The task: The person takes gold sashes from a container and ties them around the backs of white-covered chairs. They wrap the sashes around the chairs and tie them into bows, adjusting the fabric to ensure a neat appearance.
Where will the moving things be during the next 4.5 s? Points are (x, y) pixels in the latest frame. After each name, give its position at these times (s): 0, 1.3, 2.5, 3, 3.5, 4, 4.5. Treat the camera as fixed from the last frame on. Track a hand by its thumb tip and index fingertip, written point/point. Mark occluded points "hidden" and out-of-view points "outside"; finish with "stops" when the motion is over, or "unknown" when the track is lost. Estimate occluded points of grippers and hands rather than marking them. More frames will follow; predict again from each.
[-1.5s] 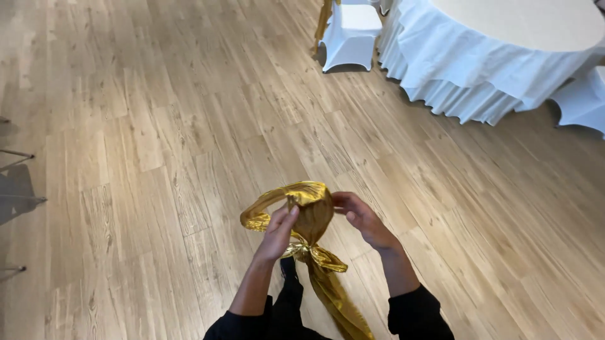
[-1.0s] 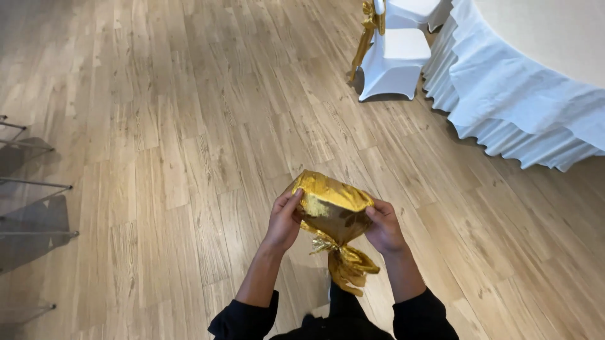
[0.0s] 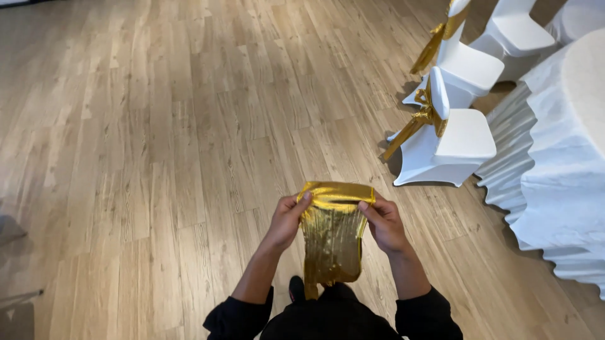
gold sash with bow: (334, 229) outside outside outside outside outside outside
left hand: (317, 187)/(314, 211) outside outside outside outside outside outside
right hand: (358, 203)/(352, 201) outside outside outside outside outside outside

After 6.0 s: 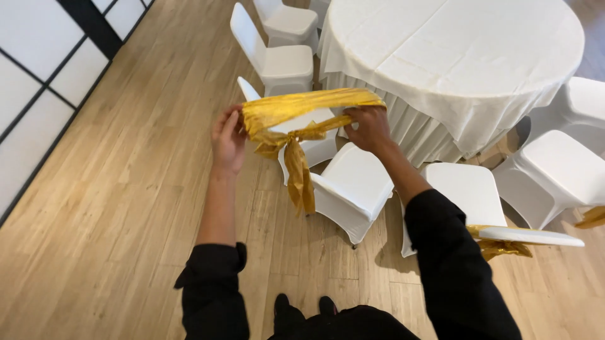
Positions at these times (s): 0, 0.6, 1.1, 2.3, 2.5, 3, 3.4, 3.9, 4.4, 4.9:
gold sash with bow: (298, 127) (260, 140) (262, 166) (261, 204) (269, 206) (285, 211) (274, 198) (292, 184) (278, 215) (273, 224)
left hand: (235, 112)/(241, 105) (192, 115)/(195, 105) (223, 132)/(229, 121) (260, 175)/(278, 159) (255, 177)/(278, 162) (277, 186)/(282, 198) (262, 157)/(268, 169) (253, 163)/(264, 161) (248, 208)/(253, 193) (244, 201)/(230, 203)
right hand: (342, 123)/(339, 109) (324, 150)/(321, 142) (330, 174)/(322, 166) (272, 199)/(278, 188) (295, 184)/(293, 193) (313, 178)/(311, 171) (288, 222)/(290, 216) (326, 208)/(331, 200) (312, 233)/(315, 231) (300, 238)/(298, 242)

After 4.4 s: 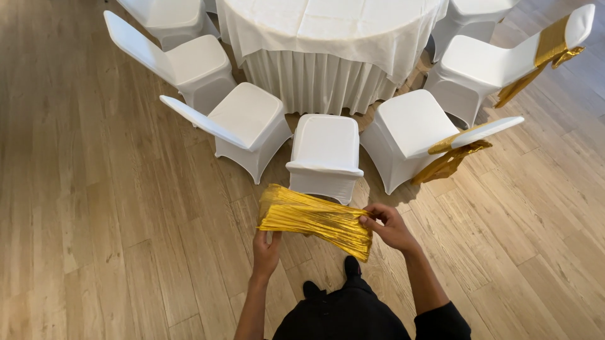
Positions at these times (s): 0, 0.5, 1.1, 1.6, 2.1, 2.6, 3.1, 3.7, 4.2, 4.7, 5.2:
gold sash with bow: (315, 220) (311, 231) (319, 183) (324, 176) (322, 176) (319, 179) (316, 181) (319, 182) stops
left hand: (279, 229)/(274, 212) (262, 224)/(251, 233) (281, 185)/(278, 173) (289, 177)/(289, 161) (280, 173)/(283, 161) (287, 167)/(284, 160) (280, 170)/(283, 160) (290, 188)/(285, 168) (289, 185)/(284, 164) (292, 182)/(285, 164) (295, 182)/(285, 164)
right hand: (358, 220)/(358, 217) (353, 230)/(349, 235) (353, 169)/(358, 172) (364, 158)/(363, 156) (370, 169)/(367, 160) (363, 168)/(360, 162) (368, 170)/(360, 167) (368, 164)/(362, 158) (368, 171)/(360, 160) stops

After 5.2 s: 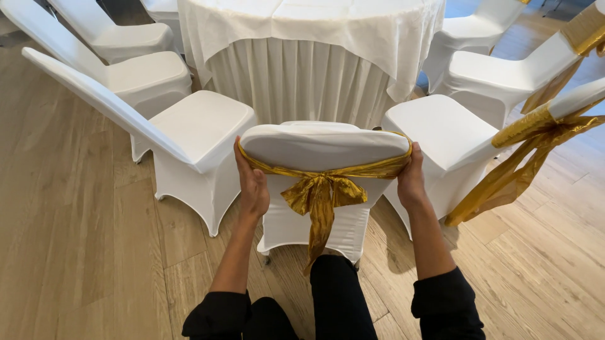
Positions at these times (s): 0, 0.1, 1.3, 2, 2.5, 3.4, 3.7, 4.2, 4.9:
left hand: (258, 171)/(238, 138) (256, 173)/(238, 139) (251, 166)/(252, 170) (255, 174)/(262, 175) (258, 177)/(260, 180) (248, 172)/(245, 146) (248, 172)/(241, 145) (252, 174)/(239, 140) (256, 165)/(242, 139)
right hand: (420, 139)/(394, 131) (420, 137)/(389, 129) (398, 170)/(393, 172) (388, 182)/(382, 182) (384, 186)/(381, 186) (409, 160)/(403, 156) (411, 161)/(398, 152) (419, 150)/(394, 140) (414, 135)/(402, 143)

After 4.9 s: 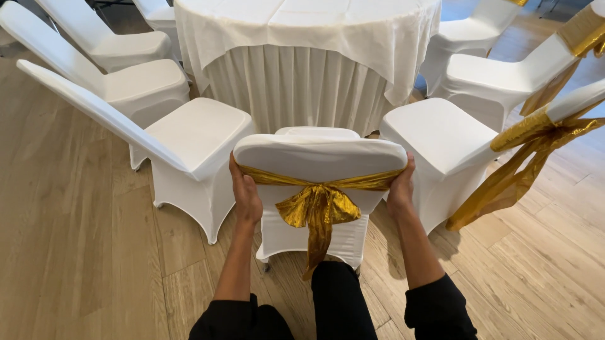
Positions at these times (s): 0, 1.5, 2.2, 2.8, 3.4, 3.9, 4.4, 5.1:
left hand: (248, 174)/(235, 148) (283, 197)/(279, 196) (278, 203)/(276, 196) (290, 214)/(276, 205) (344, 221)/(336, 214) (333, 183)/(331, 182) (330, 176)/(330, 177) (288, 219)/(298, 209)
right hand: (408, 142)/(397, 149) (363, 198)/(377, 195) (318, 185)/(313, 184) (326, 184)/(325, 181) (357, 211)/(355, 207) (348, 217)/(347, 221) (337, 217)/(345, 221) (280, 207)/(287, 206)

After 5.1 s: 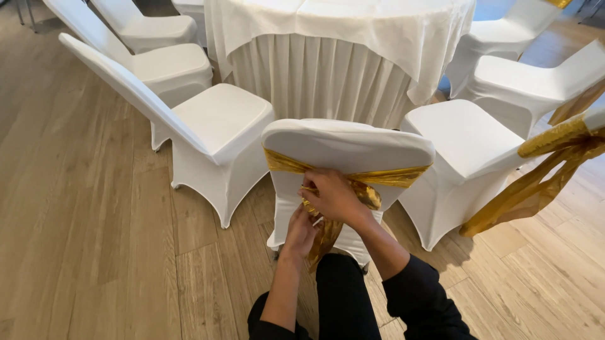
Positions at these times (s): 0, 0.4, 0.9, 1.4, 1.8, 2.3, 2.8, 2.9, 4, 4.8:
left hand: (306, 207)/(316, 199) (298, 194)/(298, 206) (304, 200)/(305, 203) (307, 204)/(310, 205) (325, 226)/(315, 226) (358, 170)/(351, 171) (293, 201)/(291, 195) (295, 205)/(292, 199) (281, 204)/(280, 197) (265, 168)/(244, 146)
right hand: (303, 193)/(309, 193) (336, 161)/(335, 181) (324, 168)/(323, 172) (326, 170)/(329, 159) (383, 216)/(401, 206) (355, 205)/(360, 211) (343, 219)/(354, 204) (329, 221)/(338, 209) (361, 220)/(369, 207) (442, 159)/(426, 151)

